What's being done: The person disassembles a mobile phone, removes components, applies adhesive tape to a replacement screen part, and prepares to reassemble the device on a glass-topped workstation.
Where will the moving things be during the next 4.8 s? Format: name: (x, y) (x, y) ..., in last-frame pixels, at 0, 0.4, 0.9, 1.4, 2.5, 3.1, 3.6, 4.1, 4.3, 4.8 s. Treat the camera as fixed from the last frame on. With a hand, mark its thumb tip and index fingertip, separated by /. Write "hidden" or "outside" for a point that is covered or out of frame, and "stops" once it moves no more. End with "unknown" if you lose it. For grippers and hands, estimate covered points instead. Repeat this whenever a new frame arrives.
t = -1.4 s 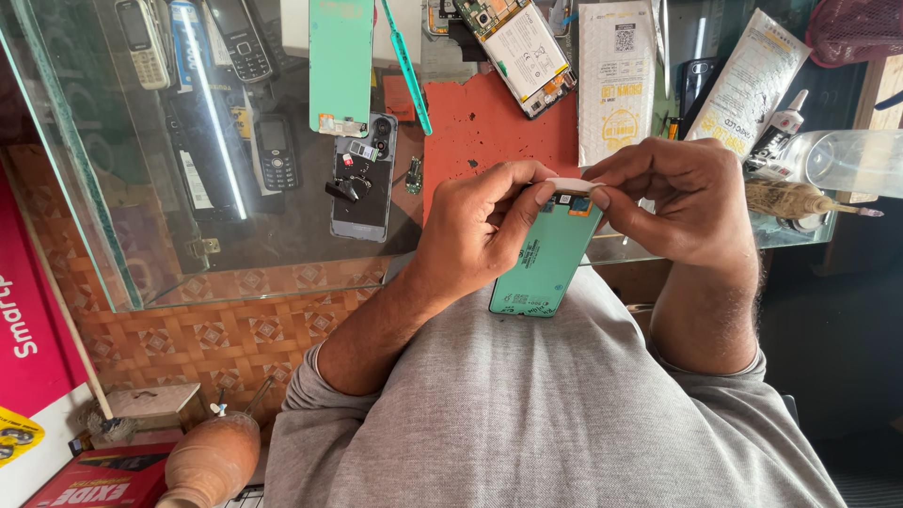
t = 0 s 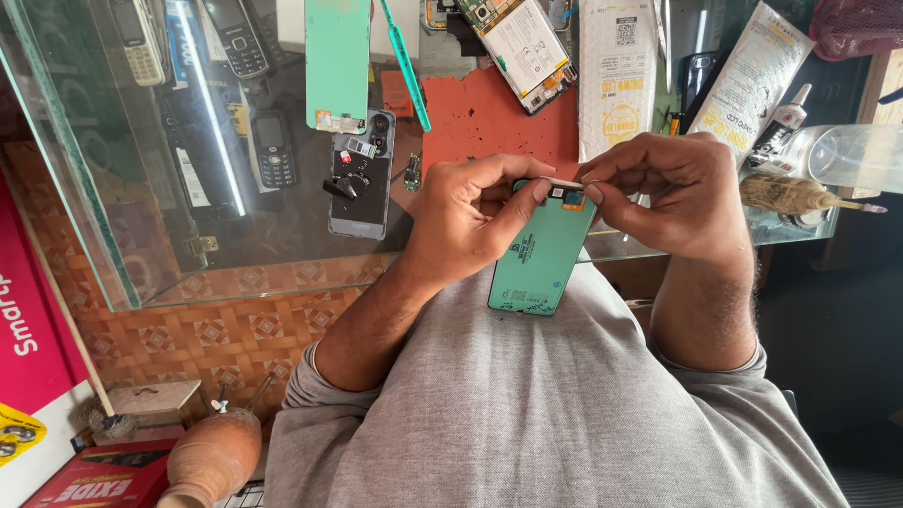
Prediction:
right hand: (594, 184)/(595, 169) (597, 187)/(600, 175) (598, 192)/(600, 180) (599, 191)/(605, 179) (601, 187)/(602, 179) (601, 185)/(601, 175) (600, 192)/(603, 182) (615, 198)/(601, 172) (594, 186)/(594, 173) (592, 182)/(593, 171)

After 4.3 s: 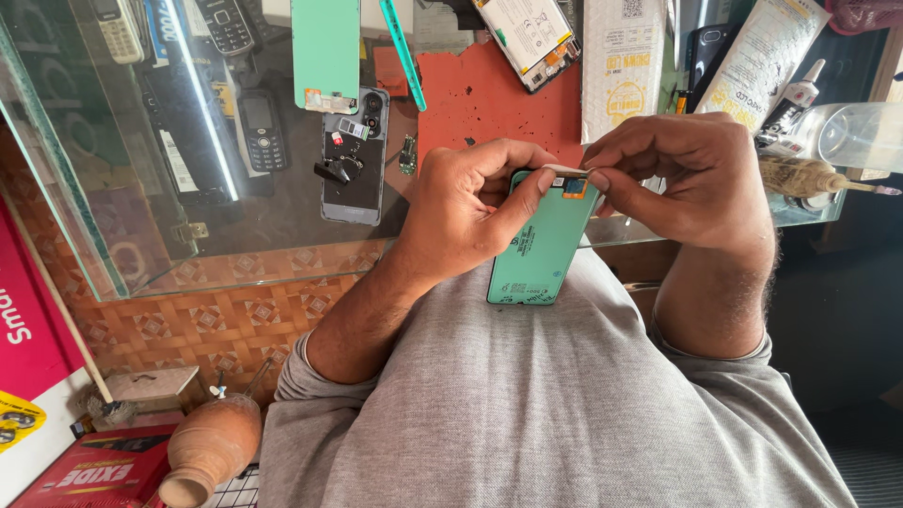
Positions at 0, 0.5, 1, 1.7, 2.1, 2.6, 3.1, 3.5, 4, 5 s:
green-backed phone screen: (542, 240) (542, 235) (543, 236) (543, 238) (541, 234) (540, 238) (537, 238) (537, 240) (545, 240) (571, 233)
strip of whitish adhesive tape: (567, 169) (563, 166) (567, 168) (564, 169) (566, 168) (562, 179) (557, 182) (568, 182) (564, 189) hidden
left hand: (547, 180)/(553, 171) (539, 180)/(552, 155) (542, 175)/(546, 162) (537, 176)/(544, 164) (544, 181)/(555, 147) (541, 184)/(549, 176) (541, 180)/(556, 157) (559, 181)/(560, 171) (546, 202)/(554, 173) (549, 245)/(542, 220)
right hand: (599, 172)/(599, 158) (596, 167)/(598, 156) (605, 176)/(592, 151) (597, 172)/(596, 158) (602, 171)/(599, 154) (587, 185)/(587, 176) (580, 185)/(581, 179) (577, 177)/(579, 188) (578, 235)/(581, 242) (589, 233)/(605, 207)

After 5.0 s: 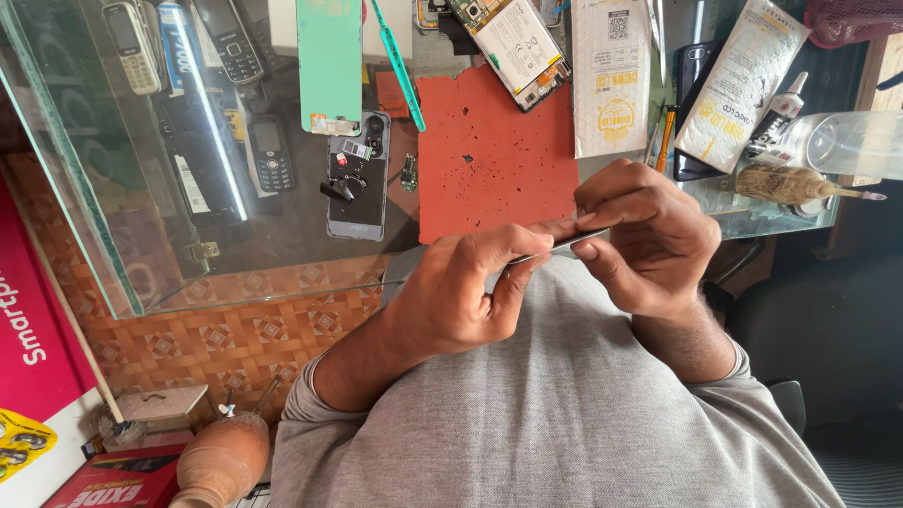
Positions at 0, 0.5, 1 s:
green-backed phone screen: (559, 244) (568, 245) (542, 217)
left hand: (539, 256)/(530, 233) (556, 268)/(557, 263) (569, 278)/(559, 269)
right hand: (575, 243)/(591, 218) (565, 269)/(606, 232) (570, 265)/(604, 227)

